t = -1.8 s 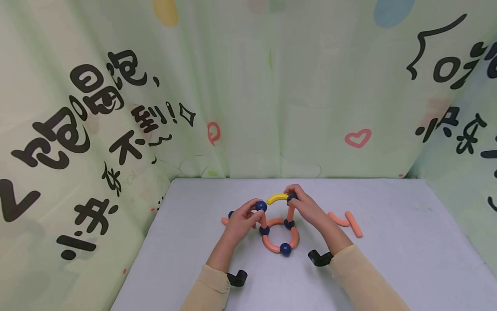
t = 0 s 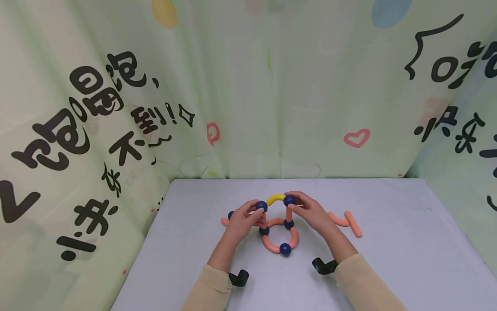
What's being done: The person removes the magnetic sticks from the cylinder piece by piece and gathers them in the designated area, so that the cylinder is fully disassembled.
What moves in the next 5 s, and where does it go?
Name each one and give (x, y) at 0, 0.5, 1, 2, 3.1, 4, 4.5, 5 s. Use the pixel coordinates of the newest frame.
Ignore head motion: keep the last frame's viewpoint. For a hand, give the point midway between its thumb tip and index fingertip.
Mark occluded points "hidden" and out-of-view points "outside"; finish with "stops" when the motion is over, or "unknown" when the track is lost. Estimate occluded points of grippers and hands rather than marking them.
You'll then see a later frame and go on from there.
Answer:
dark blue magnetic ball: (262, 206) (262, 206) (256, 204) (243, 216) stops
left hand: (270, 204) (270, 205) (264, 201) (252, 214) (250, 215) (251, 214) (253, 213) (262, 213)

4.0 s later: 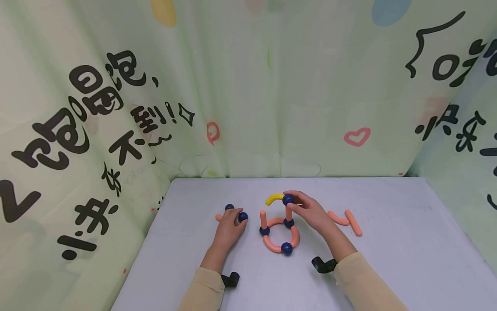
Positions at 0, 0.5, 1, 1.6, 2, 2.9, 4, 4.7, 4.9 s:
pink straight magnetic stick: (263, 219) (263, 219) (263, 219) (263, 218) (263, 218) (258, 214) (248, 222) stops
left hand: (251, 213) (253, 212) (262, 212) (272, 221) (272, 221) (268, 217) (258, 220) stops

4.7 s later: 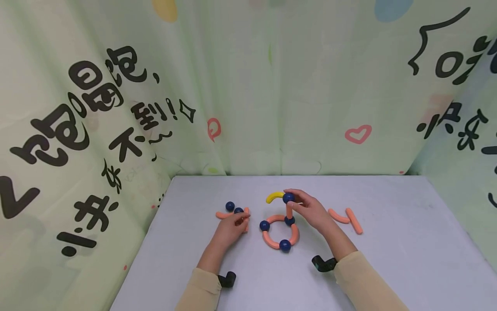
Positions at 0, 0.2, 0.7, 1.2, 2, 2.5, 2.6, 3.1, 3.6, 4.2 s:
left hand: (256, 216) (255, 216) (255, 217) (254, 217) (255, 217) (263, 204) (265, 201) (276, 195) stops

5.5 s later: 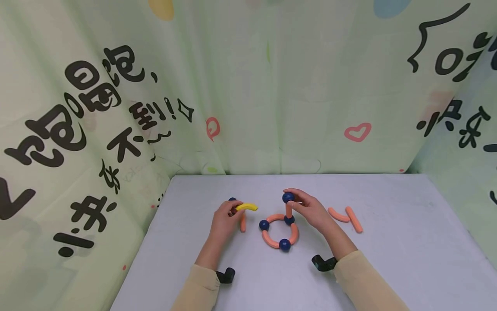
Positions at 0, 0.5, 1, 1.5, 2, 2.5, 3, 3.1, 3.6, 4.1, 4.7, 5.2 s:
yellow curved magnetic stick: (247, 206) (231, 218) (229, 224) stops
dark blue magnetic ball: (288, 198) (288, 198) (288, 198) (288, 198) (288, 198) (289, 198) (289, 198) (289, 197) (288, 198) (289, 196) (291, 193) (302, 193)
left hand: (250, 205) (236, 216) (233, 222) (233, 223) (247, 219) (277, 229) stops
right hand: (291, 195) (292, 195) (292, 195) (292, 196) (291, 196) (292, 195) (292, 195) (292, 195) (292, 195) (293, 194) (295, 191) (306, 191)

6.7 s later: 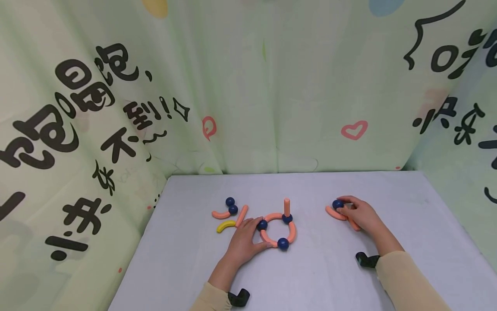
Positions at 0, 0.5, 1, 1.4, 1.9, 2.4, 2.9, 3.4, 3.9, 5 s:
pink straight magnetic stick: (287, 207) (287, 207) (287, 207) (287, 207) (287, 207) (286, 208) (284, 210) (284, 208) (290, 203) (317, 209)
right hand: (342, 202) (342, 202) (341, 197) (319, 200) (299, 205) (291, 203) (288, 207) (288, 206) (294, 201) (321, 202)

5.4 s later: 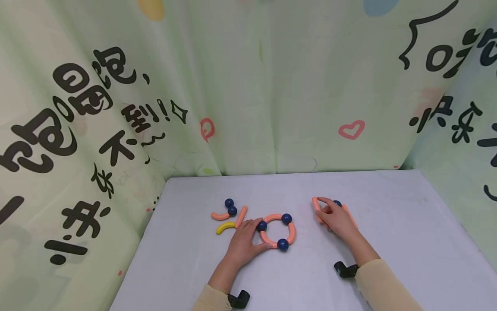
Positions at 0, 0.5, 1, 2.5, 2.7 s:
right hand: (322, 203) (320, 205) (320, 206) (299, 225) (296, 230)

